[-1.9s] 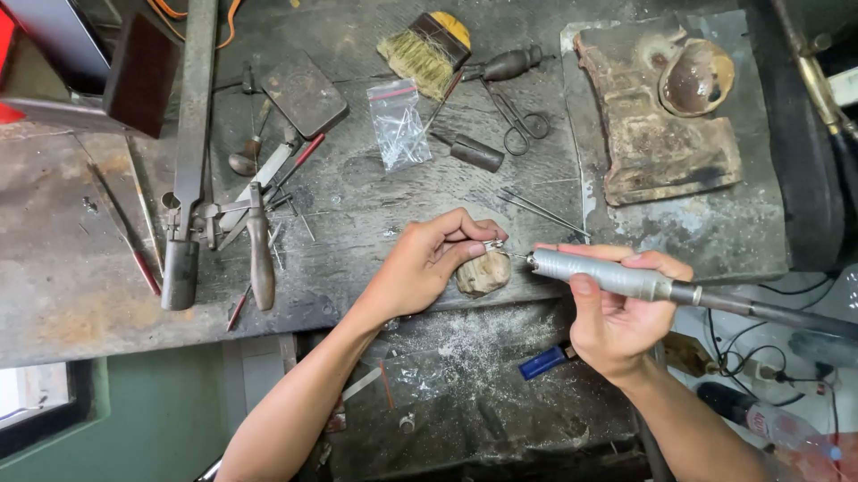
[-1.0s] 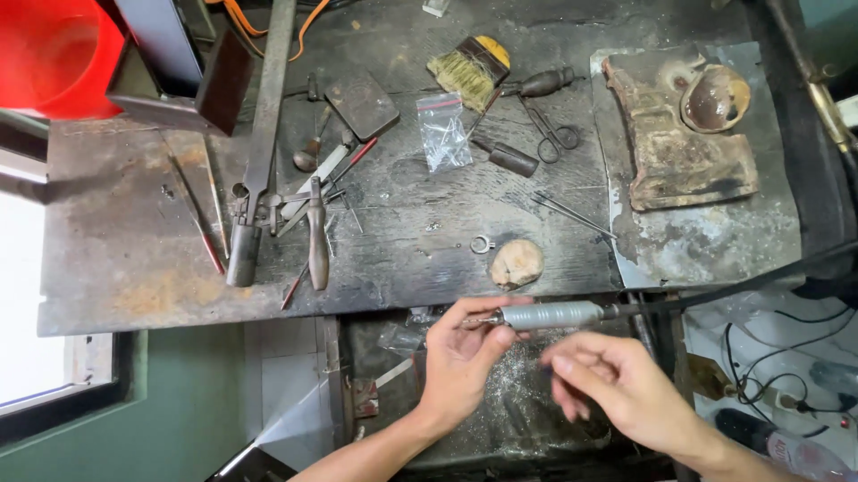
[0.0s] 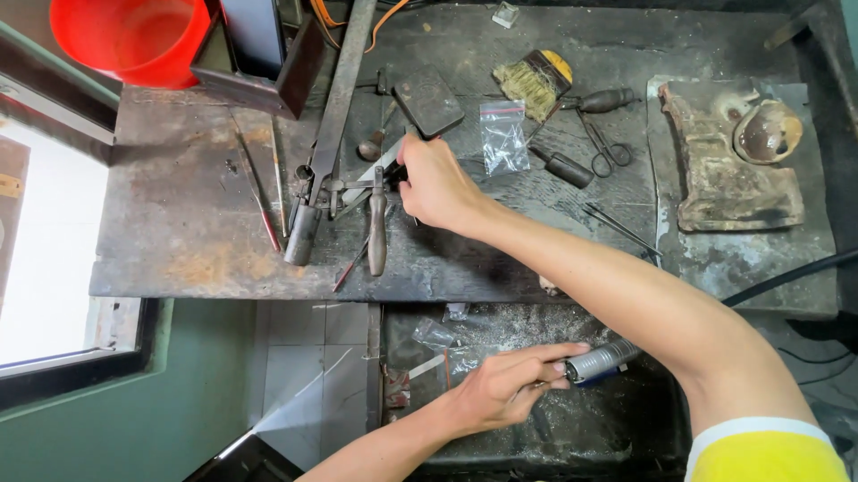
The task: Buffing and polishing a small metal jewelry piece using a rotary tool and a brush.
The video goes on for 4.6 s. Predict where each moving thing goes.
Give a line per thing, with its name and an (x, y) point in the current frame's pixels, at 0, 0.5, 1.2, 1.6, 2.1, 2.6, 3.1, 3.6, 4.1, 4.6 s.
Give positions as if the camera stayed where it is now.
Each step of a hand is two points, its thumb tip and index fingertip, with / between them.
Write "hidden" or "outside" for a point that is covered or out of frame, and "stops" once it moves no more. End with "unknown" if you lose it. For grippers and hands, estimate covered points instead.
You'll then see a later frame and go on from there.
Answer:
silver rotary tool handpiece: (602, 360) (602, 313) (629, 317) (630, 322) (623, 306) (589, 322) (616, 365) (618, 376) (608, 383) (606, 385)
small metal chuck key: hidden (505, 203) (602, 334) (592, 331) (586, 325) (580, 320) (624, 343) (629, 351) (613, 352) (609, 351)
short rotary bit: (537, 315) (535, 314) (556, 319) (552, 327) (537, 324) (519, 320) hidden hidden hidden hidden
left hand: (564, 381)/(546, 378) (546, 318)/(542, 314) (577, 326)/(569, 322) (569, 329)/(563, 335) (546, 300)/(549, 303) (538, 320)/(533, 325) (405, 248)/(397, 248) (401, 248)/(391, 247) (385, 253)/(380, 274) (391, 240)/(387, 265)
right hand: (410, 183)/(408, 174) (523, 206)/(512, 194) (611, 344)/(622, 339) (603, 347)/(601, 335) (588, 333)/(569, 315) (612, 342)/(589, 316) (644, 342)/(628, 327) (634, 345)/(631, 330) (622, 353)/(620, 338) (621, 352)/(615, 340)

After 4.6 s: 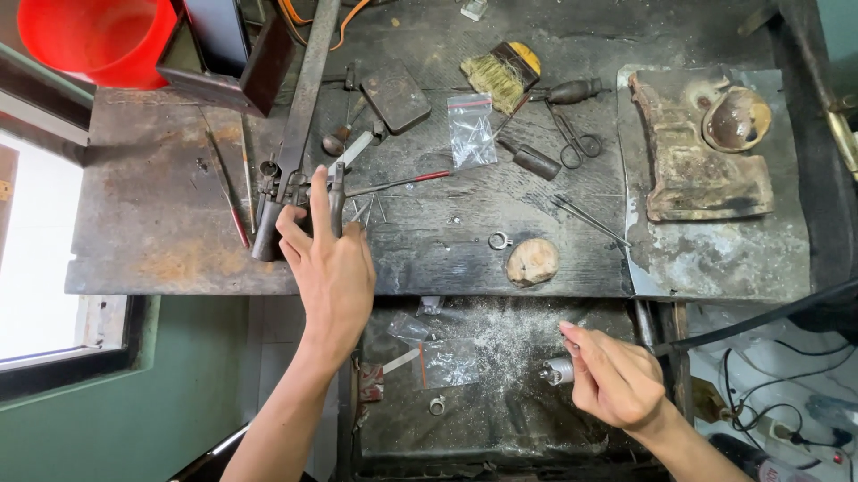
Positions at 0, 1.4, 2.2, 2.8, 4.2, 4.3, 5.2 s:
silver rotary tool handpiece: (562, 371) (556, 374) (582, 334) (572, 304) (564, 294) (562, 296) (574, 286)
small metal chuck key: (566, 337) (563, 341) (605, 285) (598, 257) (584, 247) (579, 247) (538, 295)
thin metal burr bit: hidden hidden (482, 299) (540, 298) (534, 293) (525, 294) (510, 294)
left hand: (351, 231)/(348, 256) (353, 238)/(346, 247) (475, 311)/(493, 284) (527, 288)/(530, 281) (529, 294)/(523, 292) (538, 297)/(534, 291) (526, 301)/(536, 292)
right hand: (578, 338)/(570, 326) (573, 343)/(566, 329) (614, 289)/(607, 273) (607, 254)/(591, 243) (589, 248)/(577, 235) (584, 248)/(572, 236) (568, 310)/(553, 295)

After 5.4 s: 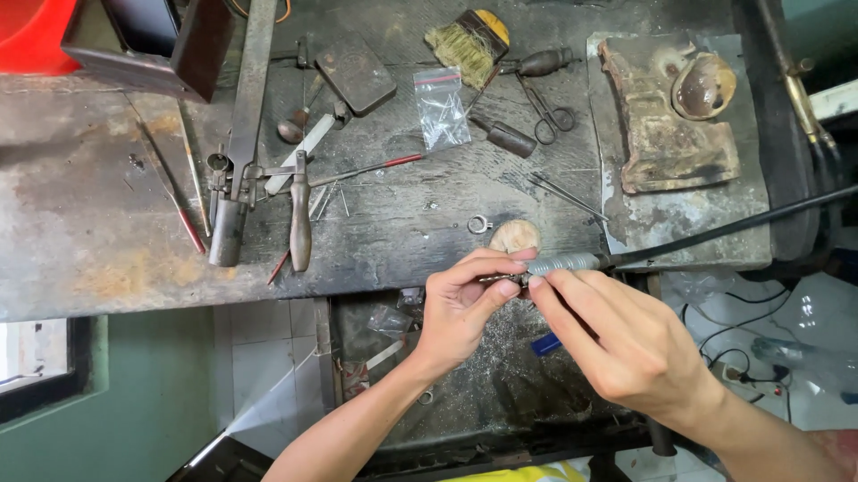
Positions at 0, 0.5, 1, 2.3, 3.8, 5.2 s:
left hand: (516, 284)/(523, 271) (517, 287)/(524, 275) (514, 286)/(519, 258) (504, 279)/(514, 271) (511, 282)/(508, 285) (512, 261)/(506, 268)
right hand: (551, 308)/(543, 286) (546, 302)/(540, 283) (555, 305)/(539, 285) (566, 290)/(547, 275) (559, 302)/(540, 279) (534, 264)/(531, 264)

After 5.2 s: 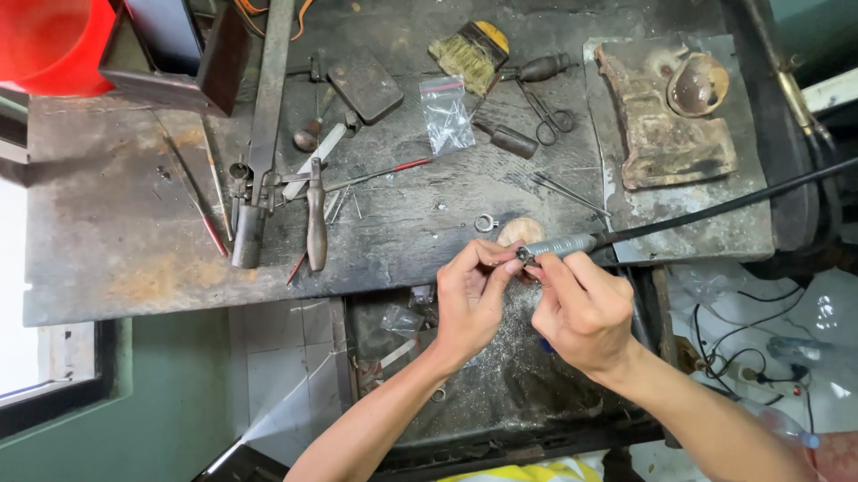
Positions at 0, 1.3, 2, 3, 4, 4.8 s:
silver rotary tool handpiece: (559, 248) (567, 262) (652, 215) (627, 201) (621, 200) (617, 192)
small metal chuck key: (528, 262) (450, 156) stops
thin metal burr bit: hidden hidden (572, 205) (555, 195) (549, 196) (544, 190)
white rectangular abrasive stick: (316, 159) (316, 159) (316, 159) (353, 112) hidden (525, 158)
left hand: (519, 258)/(513, 265) (520, 272)/(512, 278) (344, 160)/(334, 147) (338, 138)/(320, 128) (344, 121)/(338, 115) (498, 161)/(489, 138)
right hand: (540, 260)/(537, 260) (566, 292)/(535, 312) (639, 211)/(664, 203) (625, 195)/(646, 186) (618, 196)/(637, 186) (617, 190)/(633, 179)

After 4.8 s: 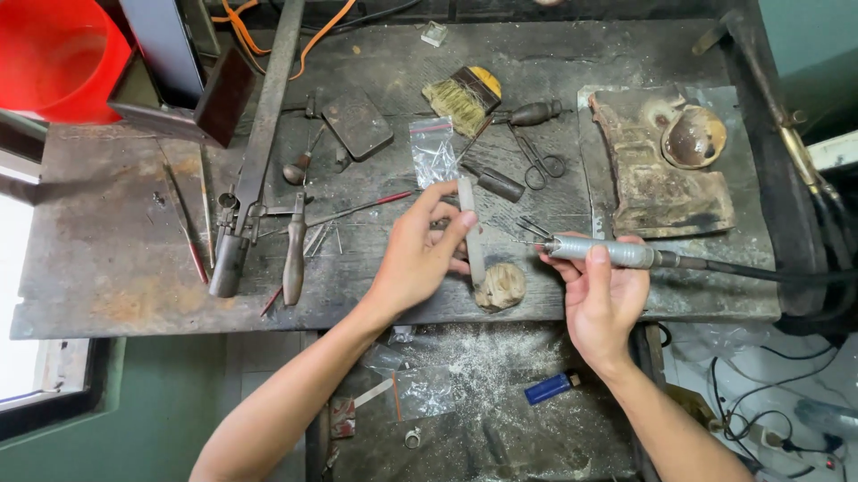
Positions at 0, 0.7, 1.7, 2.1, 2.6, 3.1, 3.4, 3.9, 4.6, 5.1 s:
silver rotary tool handpiece: (602, 250) (603, 256) (640, 264) (635, 264) (630, 262) (655, 266) (670, 273) (672, 270) (657, 263) (655, 265)
thin metal burr bit: (527, 242) (522, 247) (560, 245) (558, 247) (555, 244) (578, 235) (590, 242) (593, 239) (580, 236) (579, 240)
white rectangular abrasive stick: (471, 230) (470, 175) (521, 185) stops
dark metal scissors: (536, 161) (536, 161) (536, 161) (546, 156) (348, 185) (354, 198) (359, 206) stops
dark cylindrical tool with narrow tip: (497, 183) (497, 183) (497, 183) (497, 183) (497, 183) (497, 183) (497, 183) (487, 172) (423, 116) (322, 191)
awl with bulbous dark handle: (532, 114) (532, 114) (532, 114) (532, 114) (532, 114) (532, 114) (532, 114) (532, 114) (532, 114) (513, 78)
long metal tweezers: (536, 228) (536, 228) (536, 228) (536, 228) (536, 228) (536, 228) (571, 250) (547, 243) stops
left hand: (472, 215)/(468, 190) (470, 202)/(466, 176) (532, 139)/(536, 148) (516, 133)/(522, 131) (331, 200)/(326, 200) (396, 216)/(398, 214) (556, 250)/(548, 233) (493, 213)/(496, 188) (421, 173)/(426, 143) (492, 101)/(485, 97)
right hand: (601, 249)/(619, 239) (599, 254)/(620, 243) (634, 259)/(651, 251) (630, 260)/(644, 251) (632, 253)/(649, 248) (662, 260)/(671, 258) (683, 270)/(687, 264) (684, 265)/(689, 262) (663, 256)/(671, 254) (654, 256)/(650, 254)

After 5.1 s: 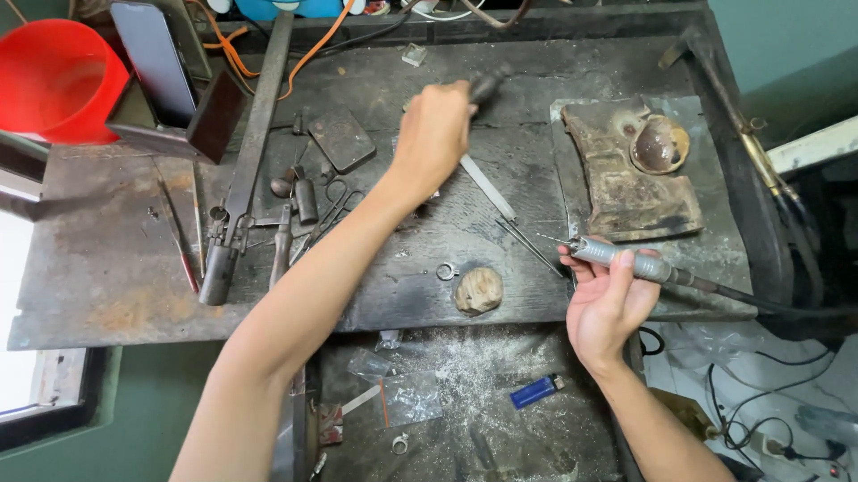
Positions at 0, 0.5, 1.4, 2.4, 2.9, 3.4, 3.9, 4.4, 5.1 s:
silver rotary tool handpiece: (622, 260) (615, 258) (614, 260) (584, 279) (575, 266) (577, 276) (573, 276) (572, 269) (571, 270)
small silver ring: (445, 272) (445, 272) (445, 272) (487, 271) stops
thin metal burr bit: (551, 238) (545, 239) (544, 239) (509, 263) (506, 259) stops
awl with bulbous dark handle: (485, 88) (322, 146) (328, 169) stops
clear zip bag of bits: (415, 160) (415, 160) (439, 379) (464, 399) stops
left hand: (468, 111)/(461, 107) (343, 185)/(318, 163) (440, 365)/(445, 352) (479, 268)/(489, 258) (482, 268)/(480, 264) (484, 269)/(482, 262) (482, 270)/(479, 264) (480, 268)/(469, 265) (481, 268)/(469, 265)
right hand: (621, 251)/(617, 249) (619, 252)/(627, 248) (615, 250)/(609, 248) (571, 279)/(608, 267) (560, 262)/(590, 253) (561, 270)/(599, 261) (556, 273)/(595, 264) (557, 266)/(593, 261) (555, 264)/(588, 258)

